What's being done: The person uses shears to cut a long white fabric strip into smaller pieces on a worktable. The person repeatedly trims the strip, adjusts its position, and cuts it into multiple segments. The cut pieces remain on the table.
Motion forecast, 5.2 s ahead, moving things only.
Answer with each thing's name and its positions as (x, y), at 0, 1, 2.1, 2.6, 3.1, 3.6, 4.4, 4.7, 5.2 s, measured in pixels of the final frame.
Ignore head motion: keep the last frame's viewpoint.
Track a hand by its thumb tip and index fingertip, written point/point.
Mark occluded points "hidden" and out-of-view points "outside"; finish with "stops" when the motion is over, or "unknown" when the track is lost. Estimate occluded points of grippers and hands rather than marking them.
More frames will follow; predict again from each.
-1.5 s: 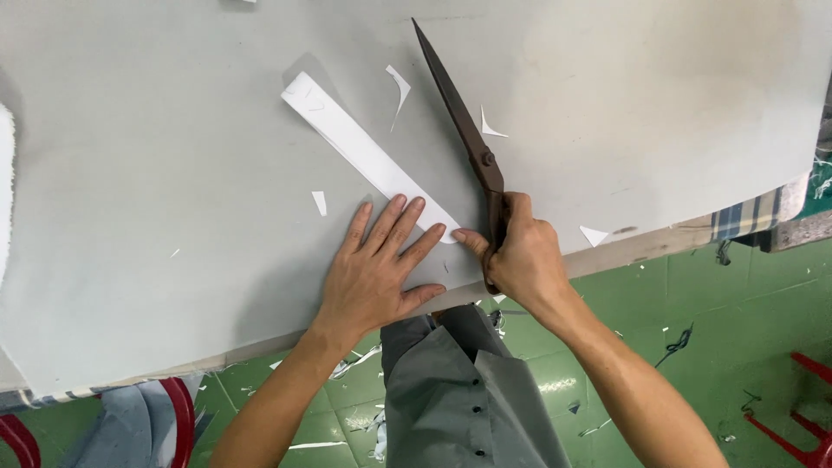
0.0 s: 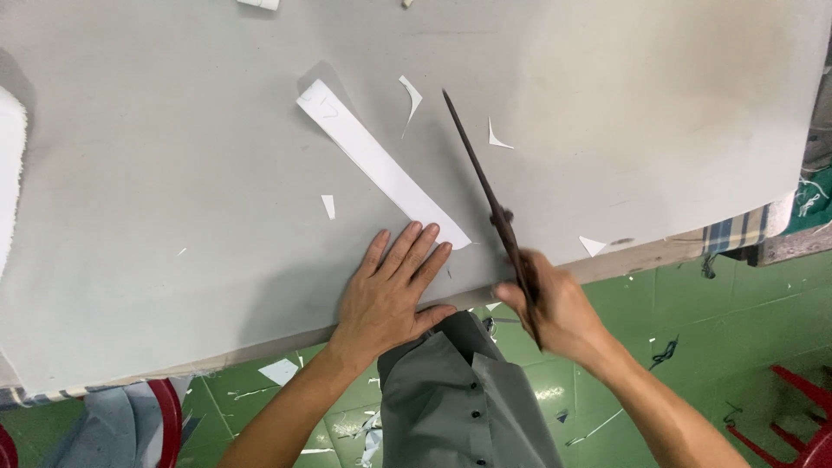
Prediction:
large dark shears: (502, 218) (521, 327) (527, 321) (528, 321) (566, 311) (560, 306) (524, 339) (514, 361) (499, 325)
folded white fabric strip: (381, 166) (384, 166) (384, 166) (383, 166) (377, 162) (362, 177) (350, 195) (351, 192) (355, 190)
left hand: (460, 310)/(453, 245) (456, 307)/(448, 243) (457, 305)/(448, 243) (457, 306)/(451, 243) (435, 217)/(456, 194) (418, 234)/(414, 218) (431, 302)/(418, 245) (438, 310)/(415, 252) (436, 307)/(415, 248)
right hand: (490, 295)/(511, 275) (534, 389)/(527, 377) (546, 383)/(538, 371) (541, 385)/(540, 371) (570, 378)/(553, 362) (563, 379)/(546, 358) (535, 405)/(528, 376) (541, 429)/(517, 399) (518, 384)/(506, 373)

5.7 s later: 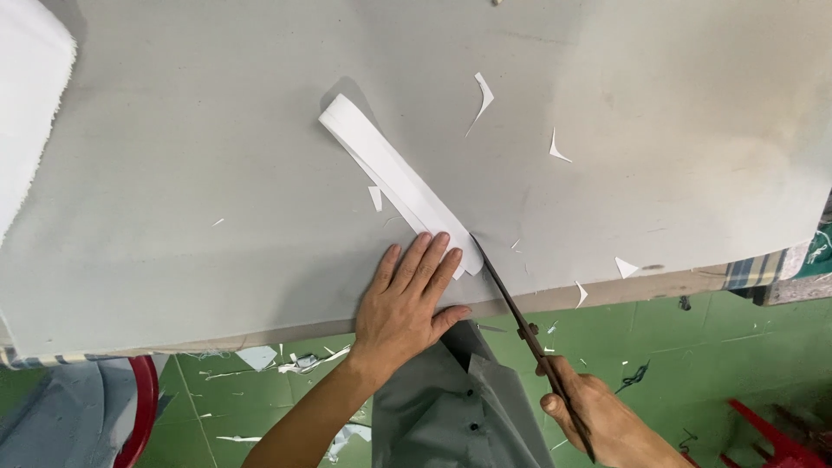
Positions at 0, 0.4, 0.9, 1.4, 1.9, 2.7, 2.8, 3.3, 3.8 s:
large dark shears: (528, 333) (534, 331) (615, 309) (629, 286) (739, 55) outside outside hidden hidden
folded white fabric strip: (397, 181) (397, 181) (406, 186) outside outside stops
crumpled white cloth: (29, 97) (29, 97) (29, 97) (29, 97) (29, 97) (29, 97) (29, 97) outside outside
left hand: (472, 307)/(458, 247) (472, 307)/(457, 247) (367, 141)/(305, 107) outside (507, 206)/(463, 151) (471, 13)/outside outside outside outside
right hand: (544, 391)/(528, 377) (550, 391)/(553, 395) (596, 367)/(582, 351) (595, 351)/(602, 335) (713, 122)/(747, 80) (709, 89)/(736, 23) (722, 78)/outside outside outside

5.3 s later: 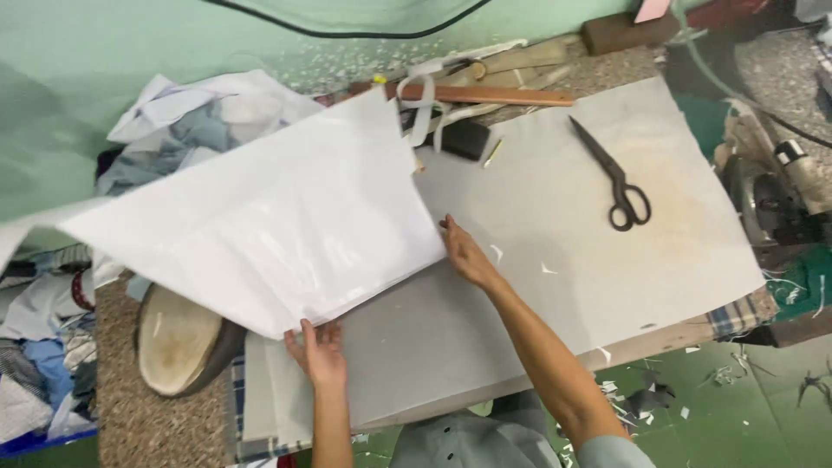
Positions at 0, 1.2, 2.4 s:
large stiff white sheet: (279, 221) (352, 242) (348, 237)
tan collar pattern template: (507, 62) (488, 75) (438, 172)
left hand: (305, 322)/(285, 328) (447, 199)/(442, 196) (420, 164)/(427, 162)
right hand: (449, 230)/(447, 216) (452, 94)/(442, 82) (499, 151)/(500, 154)

